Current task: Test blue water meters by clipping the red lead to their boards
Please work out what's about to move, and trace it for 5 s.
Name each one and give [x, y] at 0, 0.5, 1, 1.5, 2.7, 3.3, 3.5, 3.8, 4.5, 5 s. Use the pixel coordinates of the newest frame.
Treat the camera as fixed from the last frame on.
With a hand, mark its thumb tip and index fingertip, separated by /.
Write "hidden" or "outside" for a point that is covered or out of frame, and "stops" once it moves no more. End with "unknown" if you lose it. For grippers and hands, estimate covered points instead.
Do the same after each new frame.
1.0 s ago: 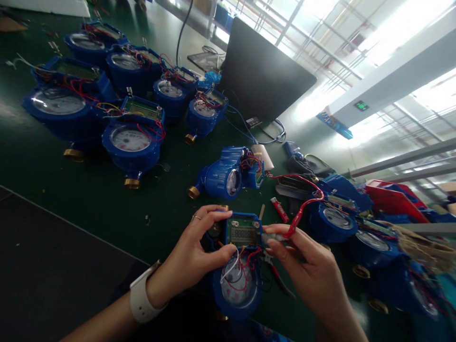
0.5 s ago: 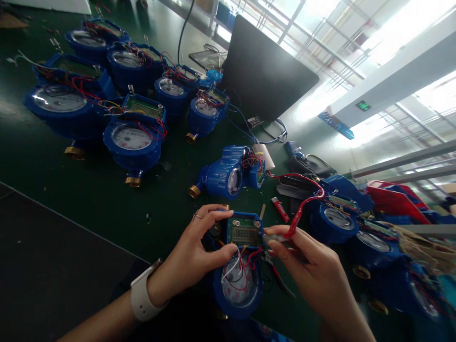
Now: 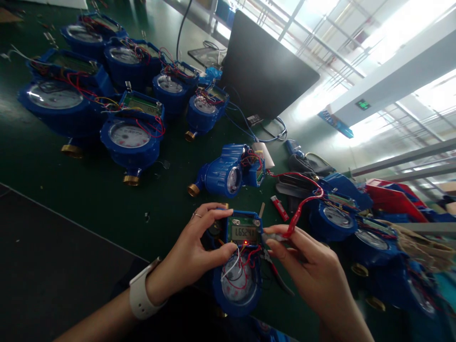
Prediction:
red test lead with pin clip: [294, 223] [291, 222] [290, 221] [292, 220] [358, 243] [300, 223] [298, 222] [296, 221] [293, 220] [294, 217]
left hand: [232, 244]/[234, 215] [233, 244]/[235, 215] [234, 245]/[236, 215] [233, 242]/[235, 214] [219, 225]/[222, 246] [200, 216]/[203, 201] [223, 237]/[221, 205] [227, 242]/[231, 208] [230, 243]/[237, 215] [226, 242]/[237, 216]
right hand: [270, 240]/[265, 236] [270, 239]/[265, 236] [268, 237]/[263, 235] [270, 239]/[264, 235] [322, 241]/[310, 233] [273, 239]/[265, 233] [273, 240]/[266, 233] [271, 239]/[265, 234] [271, 235]/[265, 235] [268, 235]/[264, 236]

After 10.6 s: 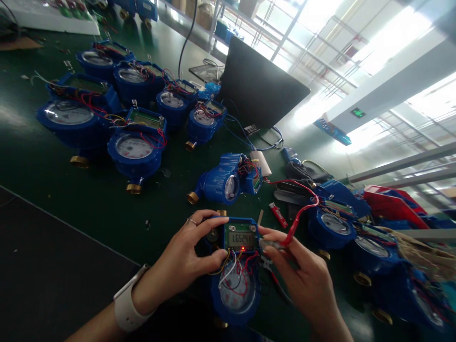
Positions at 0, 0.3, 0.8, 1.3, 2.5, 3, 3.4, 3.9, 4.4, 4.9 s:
red test lead with pin clip: [293, 230] [301, 228] [293, 229] [290, 228] [289, 224] [289, 225] [300, 228] [291, 224] [289, 226] [283, 223]

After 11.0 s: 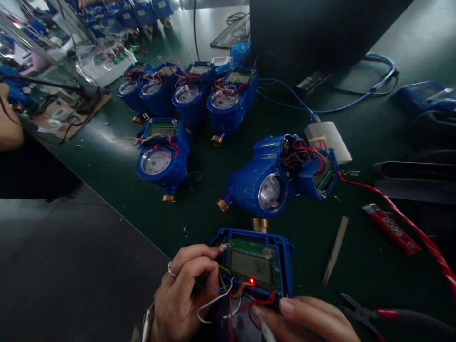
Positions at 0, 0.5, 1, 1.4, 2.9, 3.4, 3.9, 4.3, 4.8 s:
blue water meter with seated board: [249, 290] [246, 288] [261, 304] [263, 296] outside [432, 159] [413, 111] [389, 100] [389, 100]
blue water meter with loose display: [265, 179] [265, 179] [265, 179] [265, 179] [265, 179] [265, 179] [265, 179] [269, 179] [271, 264]
left hand: [207, 263]/[216, 269] [205, 261]/[213, 264] [232, 319]/[237, 318] [268, 341]/[212, 239] unknown

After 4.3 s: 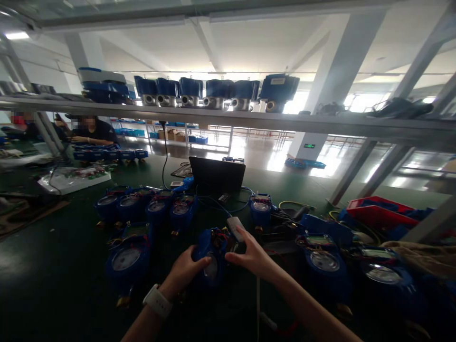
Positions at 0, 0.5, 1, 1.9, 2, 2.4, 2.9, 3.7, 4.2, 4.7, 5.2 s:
blue water meter with loose display: [211, 256] [219, 329] outside outside outside outside outside outside outside outside outside
left hand: [211, 256]/[201, 248] [210, 334]/[192, 299] outside/[177, 315] [191, 296]/[195, 287] [190, 297]/[193, 290] [190, 294]/[191, 293] [190, 288]/[191, 276] [198, 288]/[203, 288] [187, 301]/[196, 295] [192, 322]/[194, 322] [198, 332]/[204, 332]
right hand: [228, 253]/[235, 227] [236, 315]/[227, 263] [232, 331]/[219, 298] outside/[226, 278] outside/[225, 284] outside/[233, 276] [230, 333]/[245, 257] [234, 332]/[248, 259] outside/[247, 290] outside/[241, 331] outside

